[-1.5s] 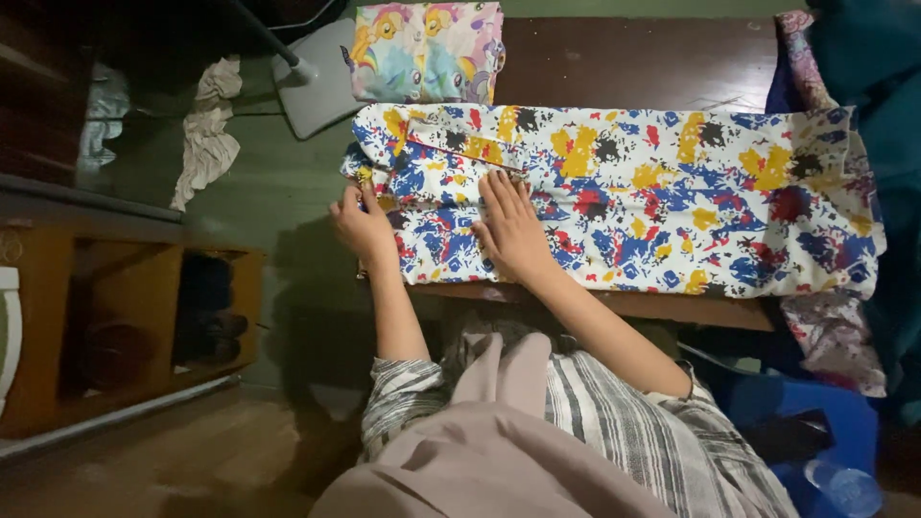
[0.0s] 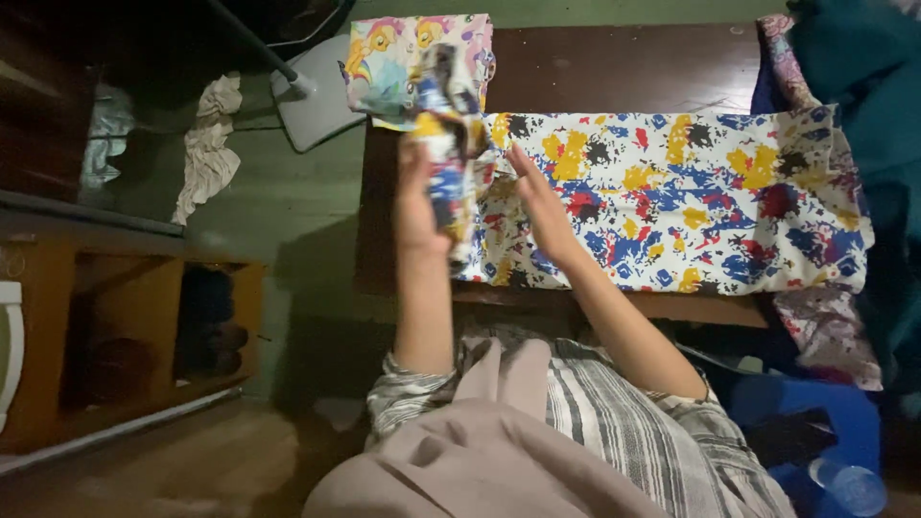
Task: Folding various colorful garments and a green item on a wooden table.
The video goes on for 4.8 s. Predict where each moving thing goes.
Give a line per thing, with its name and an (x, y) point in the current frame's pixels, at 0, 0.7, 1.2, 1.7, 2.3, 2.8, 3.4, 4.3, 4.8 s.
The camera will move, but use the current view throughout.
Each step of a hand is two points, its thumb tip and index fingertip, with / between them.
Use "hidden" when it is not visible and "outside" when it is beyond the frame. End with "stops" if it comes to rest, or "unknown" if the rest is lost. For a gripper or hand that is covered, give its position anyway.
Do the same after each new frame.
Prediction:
white paint-splatter print garment: (633, 199) (692, 192) (644, 197) (649, 198) (650, 199) (655, 174) (676, 192) (631, 200) (628, 199)
left hand: (424, 151)/(428, 123) (648, 279)/(639, 201) (590, 307)/(613, 260) (612, 307)/(626, 276) (627, 308)/(641, 260) (631, 277)/(625, 260) (480, 208)/(459, 175) (392, 211)/(373, 198) (365, 194)/(355, 180)
right hand: (520, 183)/(515, 147) (632, 189)/(627, 150) (656, 186)/(672, 168) (628, 113)/(636, 121) (642, 102)/(653, 101) (658, 186)/(677, 176) (483, 221)/(479, 182) (553, 216)/(547, 181) (547, 224)/(548, 187)

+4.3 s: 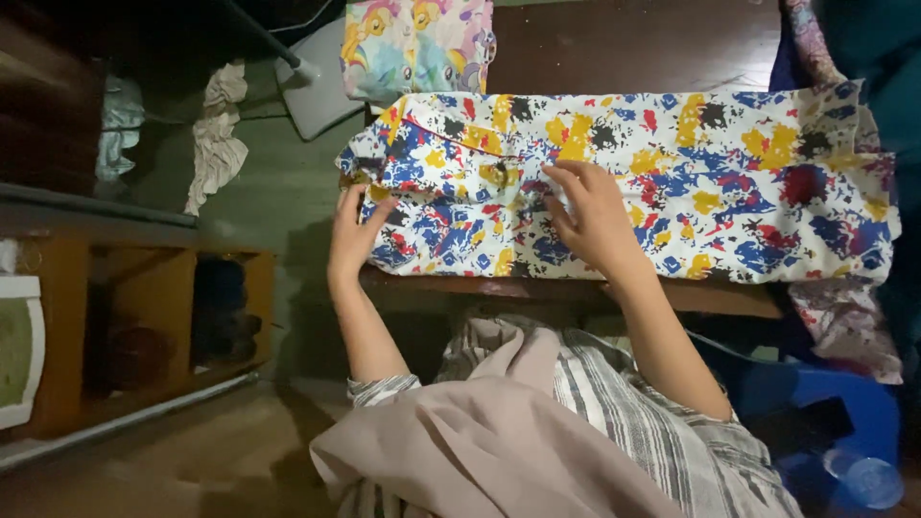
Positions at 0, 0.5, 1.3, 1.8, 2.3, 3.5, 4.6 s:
white paint-splatter print garment: (633, 184) (631, 183) (614, 183) (616, 182) (613, 166) (616, 158) (609, 162)
left hand: (390, 201)/(371, 188) (362, 184)/(351, 170) (403, 152)/(381, 139) (387, 149)/(396, 129) (372, 73)/(358, 44) (392, 162)/(389, 167) (344, 189)/(374, 169)
right hand: (553, 202)/(546, 166) (548, 211)/(548, 173) (832, 190)/(830, 178) (829, 157)/(836, 152) unknown

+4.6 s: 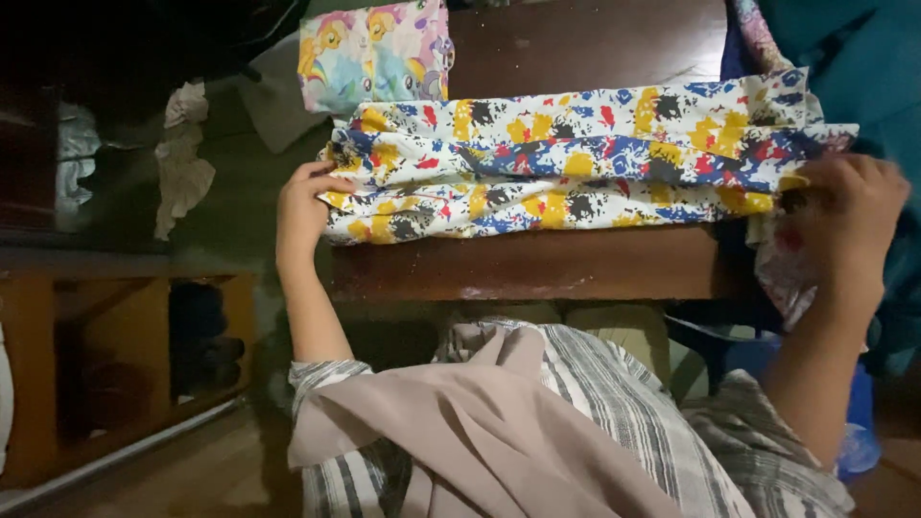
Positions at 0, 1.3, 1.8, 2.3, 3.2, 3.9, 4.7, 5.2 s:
white paint-splatter print garment: (576, 161) (568, 172) (564, 177) (568, 177) (514, 181) (461, 182) (465, 182) (484, 187)
left hand: (314, 204)/(343, 182) (373, 224)/(349, 190) (456, 181)/(411, 156) (445, 177)/(394, 155) (503, 183)/(484, 158) (521, 165)/(503, 129) (550, 188)/(530, 144) (575, 196)/(556, 151)
right hand: (816, 210)/(805, 197) (572, 234)/(561, 208) (603, 197)/(629, 154) (679, 198)/(708, 163) (626, 173)/(636, 162) (511, 247)/(516, 201) (619, 201)/(640, 185) (619, 199)/(625, 183)

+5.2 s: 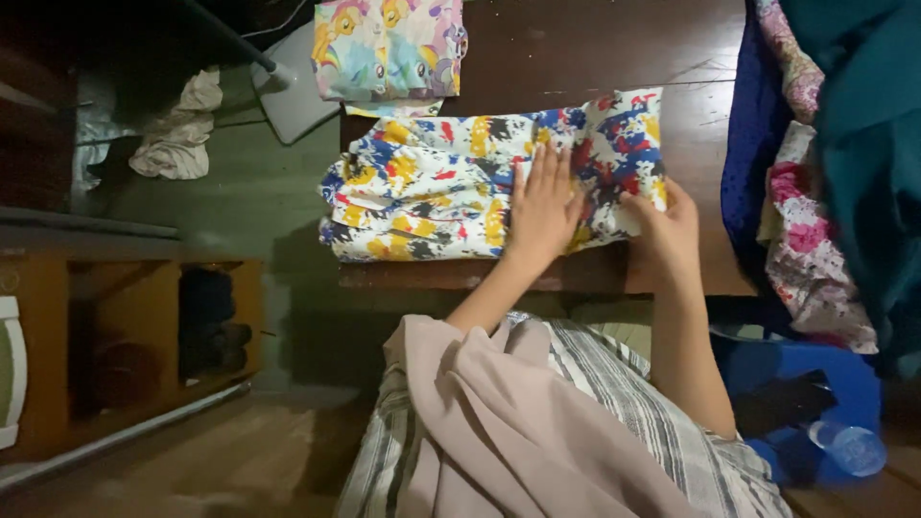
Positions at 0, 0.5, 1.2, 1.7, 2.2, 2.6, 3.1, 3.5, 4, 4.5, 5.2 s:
white paint-splatter print garment: (489, 184) (503, 188) (469, 187) (461, 195) (464, 195) (460, 195) (511, 194) (516, 179) (488, 199) (477, 202) (482, 205)
left hand: (580, 194)/(561, 149) (575, 191)/(563, 164) (527, 158)/(504, 142) (543, 178)/(508, 128) (542, 199)/(519, 154) (519, 210)/(501, 165) (567, 231)/(550, 174) (528, 212)/(532, 185) (467, 200)/(466, 189) (441, 209)/(420, 210) (420, 211)/(413, 195)
right hand: (625, 198)/(631, 181) (612, 215)/(650, 160) (519, 246)/(528, 199) (507, 254)/(518, 207) (560, 237)/(566, 217) (560, 222)/(575, 201) (592, 233)/(621, 190) (552, 255)/(608, 188) (472, 303)/(485, 234) (502, 242)/(529, 196) (471, 294)/(443, 249)

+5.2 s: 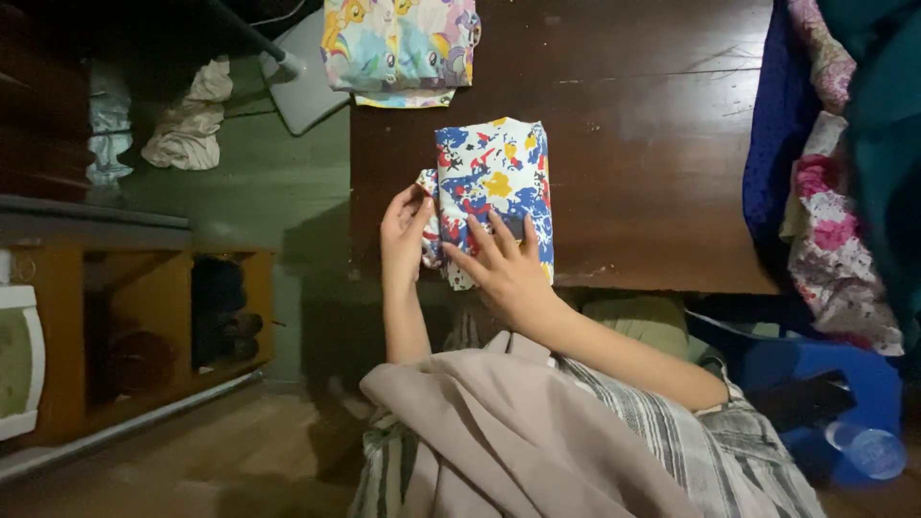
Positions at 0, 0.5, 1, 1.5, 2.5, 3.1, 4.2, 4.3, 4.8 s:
white paint-splatter print garment: (492, 199) (517, 185) (525, 190) (582, 204) (584, 204) (603, 206) stops
left hand: (429, 203)/(422, 186) (474, 212)/(466, 185) (503, 224)/(505, 194) (533, 233)/(520, 181) (563, 219)/(565, 175) (583, 234)/(576, 183) stops
right hand: (479, 289)/(452, 243) (556, 241)/(550, 217) (549, 263)/(539, 242) (692, 280)/(691, 231) (581, 226)/(585, 183) (518, 220)/(524, 166) (512, 224)/(515, 171) (519, 224)/(516, 176) (527, 219)/(519, 177)

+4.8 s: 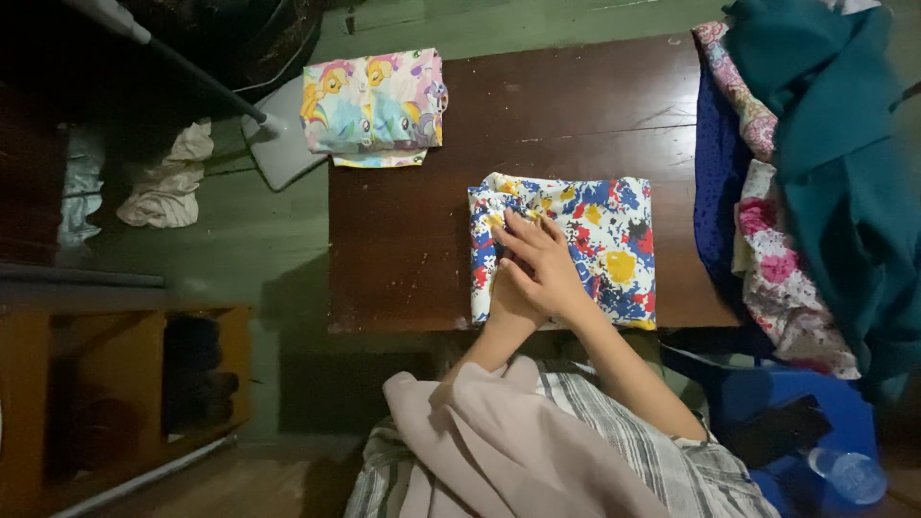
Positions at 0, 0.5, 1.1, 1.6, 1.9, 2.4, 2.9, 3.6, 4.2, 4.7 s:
left hand: (554, 270)/(546, 227) (552, 277)/(547, 236) (500, 244)/(504, 226) (515, 238)/(507, 201) (510, 239)/(495, 194) (443, 226)/(480, 188) (492, 225)/(491, 190) (512, 227)/(494, 189) (493, 232)/(487, 192) (523, 245)/(504, 204)
right hand: (504, 264)/(495, 225) (503, 264)/(489, 235) (505, 266)/(488, 237) (510, 270)/(501, 240) (505, 259)/(507, 223) (465, 279)/(490, 220) (471, 318)/(496, 258) (497, 347)/(503, 286) (516, 248)/(515, 213) (519, 250)/(519, 212)

